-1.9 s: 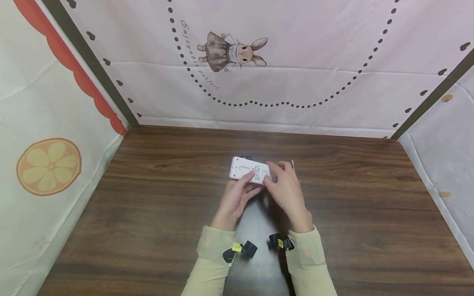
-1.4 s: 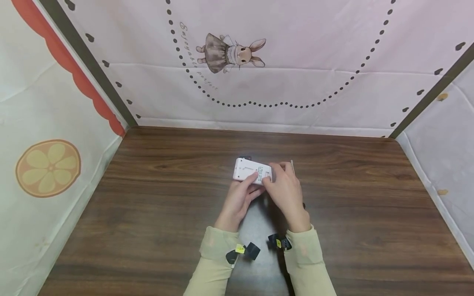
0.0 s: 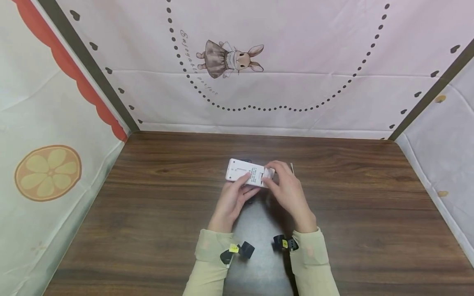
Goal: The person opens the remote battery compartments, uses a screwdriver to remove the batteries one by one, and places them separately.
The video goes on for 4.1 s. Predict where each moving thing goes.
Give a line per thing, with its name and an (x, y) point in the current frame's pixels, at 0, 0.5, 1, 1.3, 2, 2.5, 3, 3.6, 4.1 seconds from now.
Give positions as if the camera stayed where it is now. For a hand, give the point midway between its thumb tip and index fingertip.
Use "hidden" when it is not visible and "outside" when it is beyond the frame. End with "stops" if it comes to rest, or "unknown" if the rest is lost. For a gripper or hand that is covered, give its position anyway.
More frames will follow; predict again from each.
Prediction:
white remote control: (247, 173) (248, 175) (245, 174) (246, 173) (236, 170) stops
left hand: (240, 170) (240, 171) (237, 170) (236, 171) (224, 169) stops
right hand: (255, 172) (256, 178) (256, 179) (257, 179) (267, 176) (265, 181) (263, 185) stops

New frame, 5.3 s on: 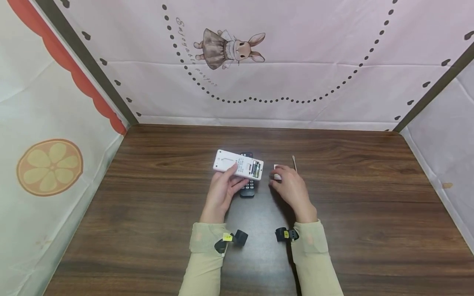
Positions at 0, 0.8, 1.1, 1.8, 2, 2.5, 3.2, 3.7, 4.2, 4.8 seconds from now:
white remote control: (238, 164) (233, 164) (235, 166) (235, 164) (234, 164) (232, 164) (226, 163) (221, 162) stops
black and yellow screwdriver: (295, 167) (295, 167) (295, 167) (295, 167) (300, 197) (311, 184) (290, 183) (292, 188) (288, 190) (277, 197)
small dark battery: (254, 169) (249, 169) (250, 171) (249, 171) (248, 171) (244, 174) (237, 174) stops
left hand: (228, 163) (225, 165) (226, 166) (224, 164) (223, 163) (220, 161) (212, 159) (215, 160) stops
right hand: (262, 177) (274, 174) (285, 179) (290, 193) (293, 194) (303, 184) (279, 183) (280, 189) (276, 190) (266, 197)

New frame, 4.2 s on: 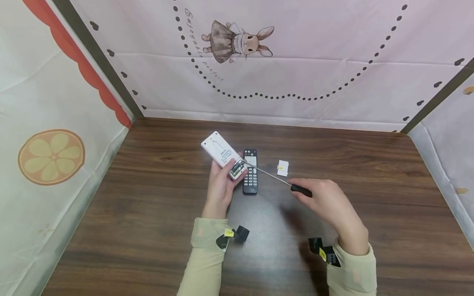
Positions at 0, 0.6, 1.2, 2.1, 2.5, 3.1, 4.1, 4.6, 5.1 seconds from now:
black and yellow screwdriver: (292, 186) (280, 192) (294, 192) (294, 190) (295, 191) (294, 188) (283, 192) (277, 188) (250, 181)
right hand: (280, 187) (269, 194) (280, 192) (280, 192) (281, 191) (280, 189) (271, 195) (265, 191) (256, 187)

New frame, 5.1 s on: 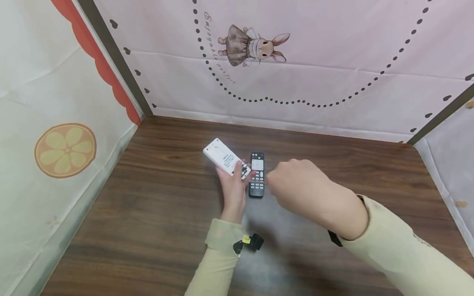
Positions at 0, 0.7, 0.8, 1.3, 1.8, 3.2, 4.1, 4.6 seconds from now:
white remote control: (227, 160) (224, 159) (225, 158) (218, 160) (220, 161) (211, 166) stops
black and yellow screwdriver: (265, 183) (263, 178) (261, 178) (241, 182) (253, 186) (264, 207) stops
small dark battery: (244, 170) (237, 168) (238, 169) (233, 168) (237, 169) (227, 171) (223, 169) (223, 169)
left hand: (221, 160) (215, 155) (215, 155) (210, 158) (214, 158) (206, 160) (200, 159) (199, 160)
right hand: (269, 189) (264, 183) (263, 183) (254, 192) (264, 194) (257, 212) stops

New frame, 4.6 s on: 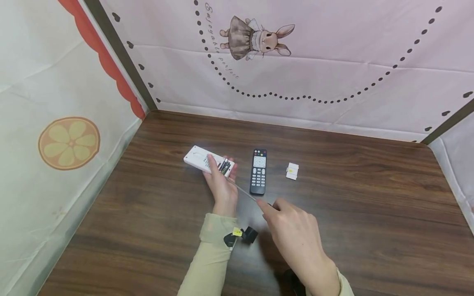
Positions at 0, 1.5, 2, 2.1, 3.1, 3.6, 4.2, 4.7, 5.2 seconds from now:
white remote control: (210, 162) (208, 163) (212, 163) (218, 162) (278, 163) (281, 157) (300, 162) (298, 161) (293, 159)
black and yellow screwdriver: (261, 204) (260, 205) (264, 201) (271, 198) (336, 180) (335, 180) (346, 183) (352, 183) (350, 184)
small dark battery: (224, 166) (222, 169) (224, 169) (229, 168) (286, 177) hidden hidden hidden (298, 192)
left hand: (200, 156) (198, 158) (204, 157) (212, 156) (273, 163) (271, 162) (284, 162) (284, 160) (277, 159)
right hand: (254, 207) (252, 210) (256, 205) (261, 201) (322, 178) (322, 181) (332, 182) (339, 182) (336, 183)

